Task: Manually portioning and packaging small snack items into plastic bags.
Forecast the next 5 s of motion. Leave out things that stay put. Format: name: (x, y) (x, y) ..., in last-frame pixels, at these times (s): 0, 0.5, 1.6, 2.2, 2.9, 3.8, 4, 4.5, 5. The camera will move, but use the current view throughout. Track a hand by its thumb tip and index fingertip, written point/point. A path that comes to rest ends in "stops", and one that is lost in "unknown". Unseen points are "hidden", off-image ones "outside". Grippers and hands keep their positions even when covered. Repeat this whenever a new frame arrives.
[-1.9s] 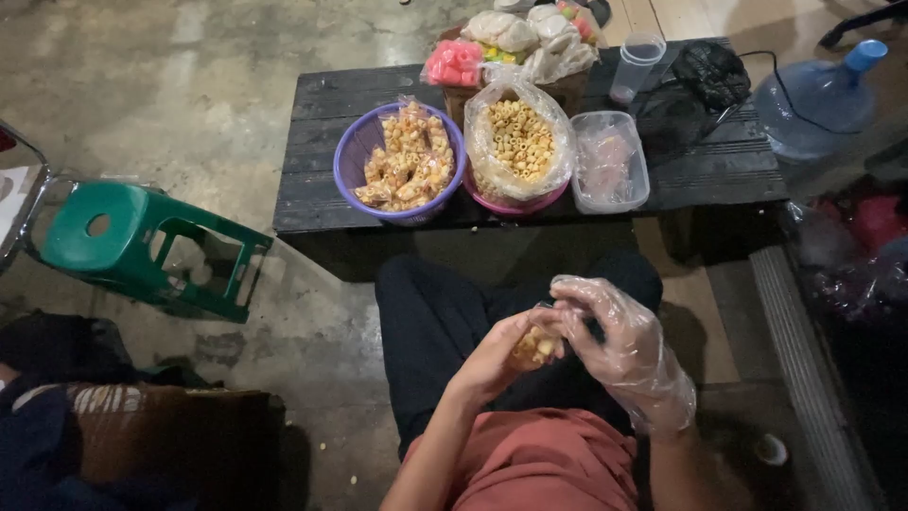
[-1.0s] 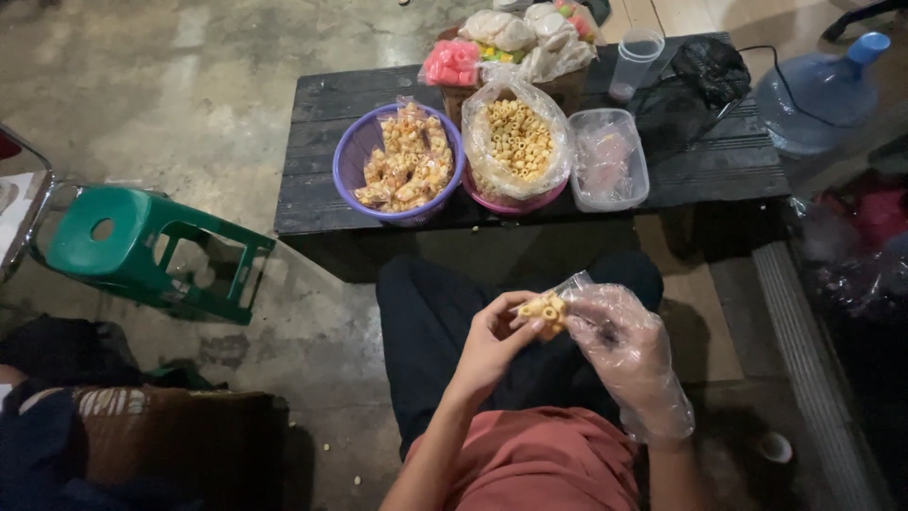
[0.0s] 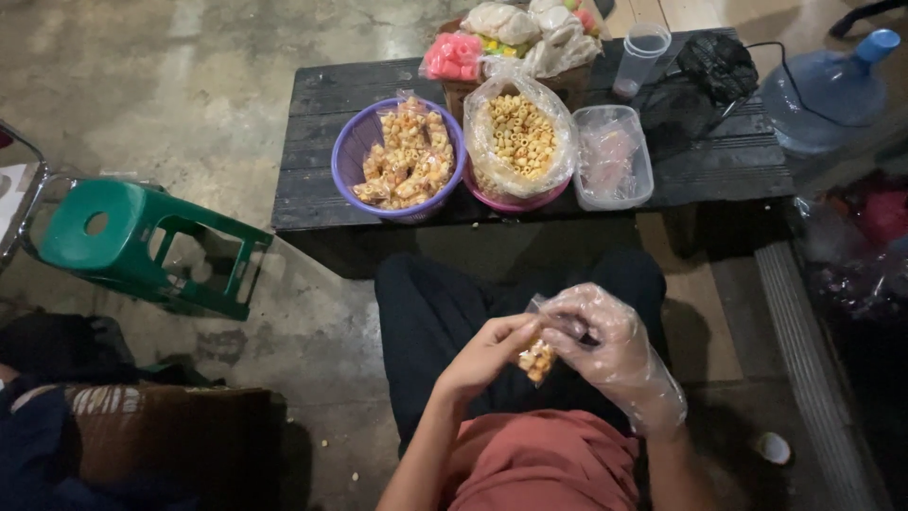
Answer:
small clear plastic snack bag: (536, 351) (493, 318) (467, 274) (479, 269) (526, 310) (525, 332) (525, 331) (517, 315) (525, 315)
left hand: (536, 325)/(555, 326) (459, 292)/(502, 288) (440, 250)/(490, 245) (455, 242)/(505, 244) (524, 312)/(539, 288) (519, 324)/(546, 304) (517, 322)/(548, 304) (532, 332)/(533, 287) (535, 338)/(535, 305)
right hand: (540, 332)/(544, 314) (518, 154)/(515, 156) (499, 177)/(509, 172) (524, 127)/(517, 137) (526, 277)/(515, 259) (522, 288)/(497, 273) (514, 303)/(494, 282) (523, 332)/(525, 303) (555, 322)/(549, 306)

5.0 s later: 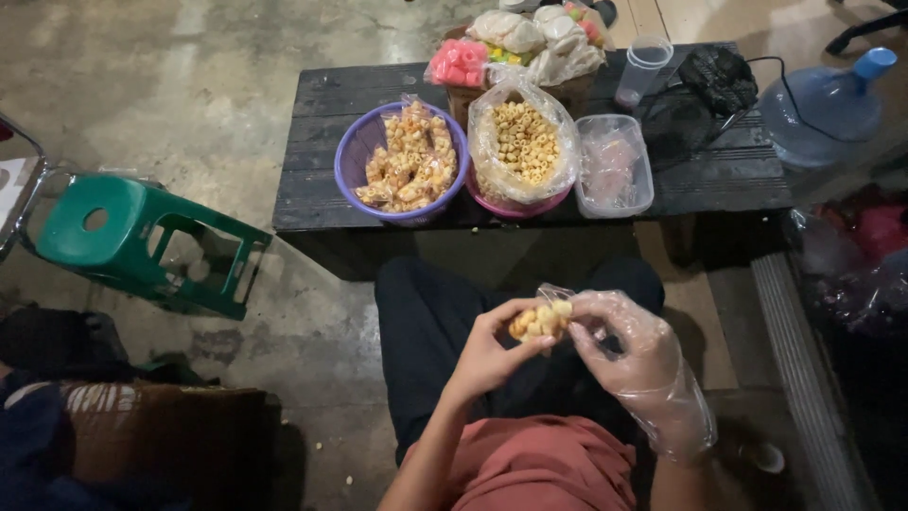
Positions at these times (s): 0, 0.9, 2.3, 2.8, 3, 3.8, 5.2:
small clear plastic snack bag: (542, 318) (493, 319) (480, 293) (479, 292) (482, 294) (490, 289) (524, 320)
left hand: (551, 341)/(550, 308) (467, 282)/(520, 287) (455, 266)/(502, 266) (453, 267)/(500, 265) (456, 267)/(503, 266) (470, 271)/(506, 265) (508, 319)/(538, 291)
right hand: (574, 326)/(569, 310) (551, 205)/(541, 202) (506, 173)/(494, 154) (507, 169)/(509, 172) (500, 139)/(503, 143) (527, 176)/(520, 187) (527, 296)/(503, 249)

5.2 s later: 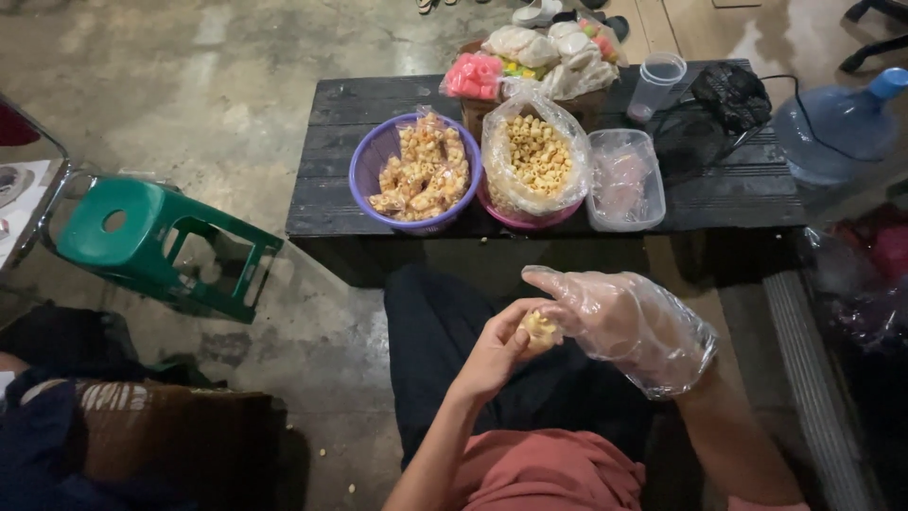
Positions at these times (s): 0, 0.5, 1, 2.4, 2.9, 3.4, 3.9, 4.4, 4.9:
small clear plastic snack bag: (541, 331) (547, 329) (532, 321) (495, 318) (511, 325) (529, 311) (521, 314) (467, 254) (405, 181)
left hand: (525, 329)/(554, 302) (541, 340)/(554, 301) (542, 337)/(540, 293) (479, 307)/(505, 282) (540, 341)/(521, 291) (537, 337)/(529, 294) (535, 327)/(530, 294) (469, 259)/(458, 247) (421, 201)/(413, 172)
right hand: (548, 306)/(526, 258) (551, 298)/(529, 281) (600, 233)/(594, 255) (527, 295)/(528, 285) (544, 318)/(528, 305) (546, 314)/(551, 310) (538, 316)/(537, 314) (549, 284)/(549, 274) (580, 274)/(576, 271)

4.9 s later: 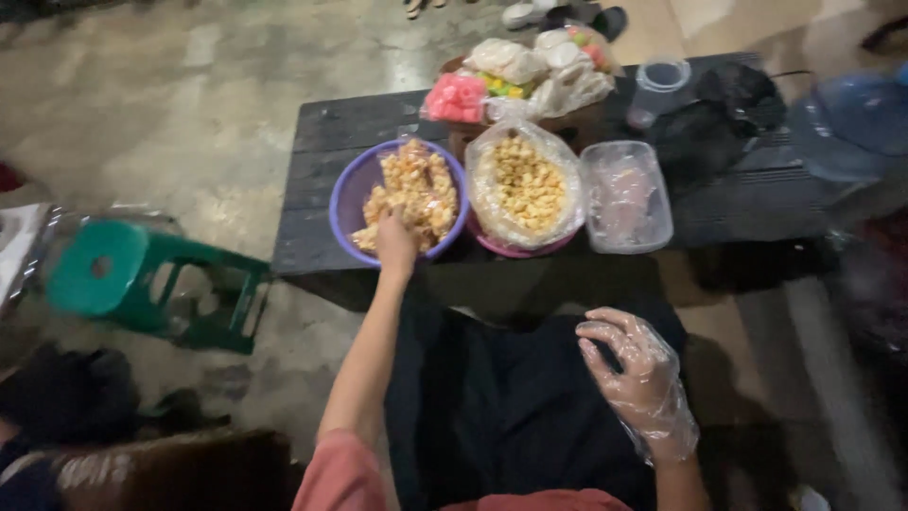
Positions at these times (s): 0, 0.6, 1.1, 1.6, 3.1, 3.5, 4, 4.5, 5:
small clear plastic snack bag: hidden hidden (643, 215) (532, 425) (552, 481) (544, 463) (472, 414) (467, 362) (505, 301)
left hand: (414, 235)/(404, 204) (432, 215)/(413, 208) (512, 332)/(515, 334) (514, 395)/(567, 388) (554, 472)/(575, 472) (552, 466)/(570, 456) (456, 388)/(498, 381) (469, 354)/(480, 331) (524, 296)/(515, 276)
right hand: (586, 337)/(581, 335) (623, 249)/(624, 246) (642, 221)/(636, 228) (533, 443)/(532, 452) (557, 495)/(542, 491) (545, 481)/(538, 484) (535, 210)/(524, 199) (514, 203)/(519, 207) (530, 164)/(531, 166)

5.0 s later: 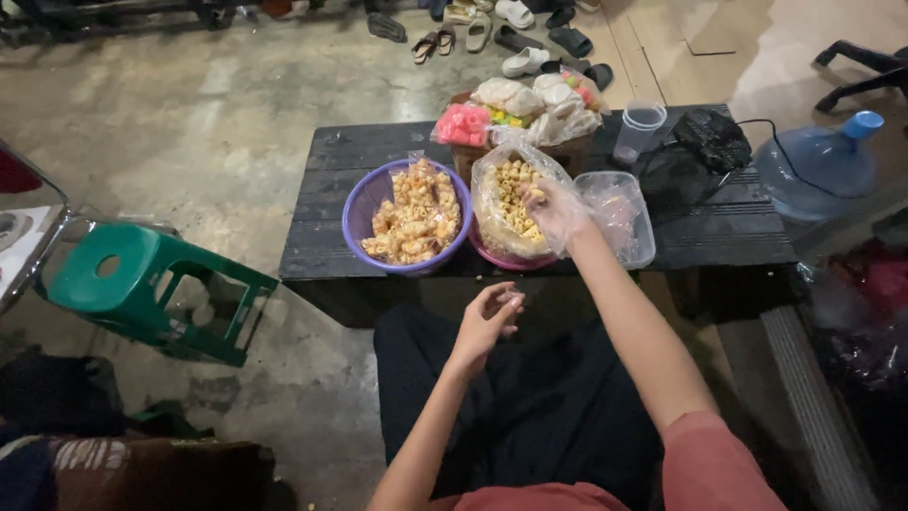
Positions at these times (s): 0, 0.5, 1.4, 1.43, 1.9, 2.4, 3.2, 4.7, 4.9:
small clear plastic snack bag: (502, 305) (486, 335) (533, 380) (533, 382) (529, 376) (537, 385) (512, 371) (544, 391) (549, 383)
handful of yellow snack pieces: (535, 196) (545, 243) (580, 398) (580, 401) (603, 357) (559, 376) hidden hidden hidden
left hand: (521, 299)/(513, 283) (511, 335)/(497, 308) (558, 394)/(546, 356) (558, 395)/(546, 355) (556, 388)/(542, 350) (570, 401)/(553, 358) (492, 343)/(531, 335) (569, 408)/(553, 362) (561, 397)/(548, 368)
right hand: (529, 182)/(529, 185) (548, 233)/(545, 231) (583, 370)/(556, 337) (586, 369)/(562, 333) (613, 346)/(596, 319) (567, 363)/(548, 337) (542, 410)/(544, 399) (561, 390)/(562, 388) (569, 381)/(577, 379)

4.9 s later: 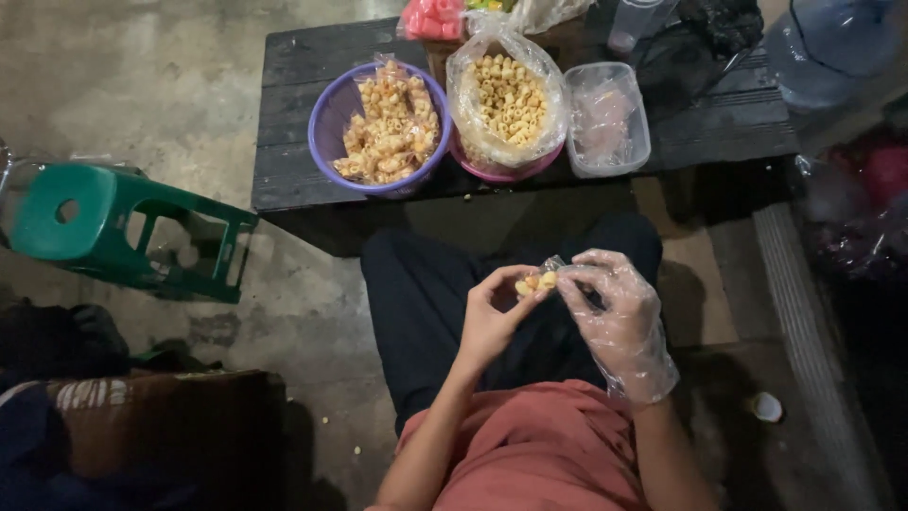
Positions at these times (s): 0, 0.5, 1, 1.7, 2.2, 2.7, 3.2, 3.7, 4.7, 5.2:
small clear plastic snack bag: (538, 282) (529, 284) (476, 235) (409, 150) hidden hidden hidden hidden hidden hidden
small clear plastic snack bag: hidden hidden hidden hidden hidden hidden (614, 113) (542, 265) (518, 332) (520, 315)
left hand: (550, 296)/(537, 269) (551, 294)/(538, 270) (483, 233)/(477, 231) (428, 149)/(415, 152) (483, 232)/(483, 229) (543, 232)/(543, 232) (537, 234)/(541, 236) (491, 190)/(542, 235) (509, 291)/(560, 312) (518, 305)/(548, 302)
right hand: (558, 278)/(565, 276) (545, 286)/(542, 280) (562, 240)/(561, 238) (581, 216)/(582, 218) (607, 134)/(614, 147) (611, 115)/(619, 119) (623, 97)/(626, 104) (583, 256)/(591, 254) (528, 315)/(534, 304) (520, 340)/(515, 311)

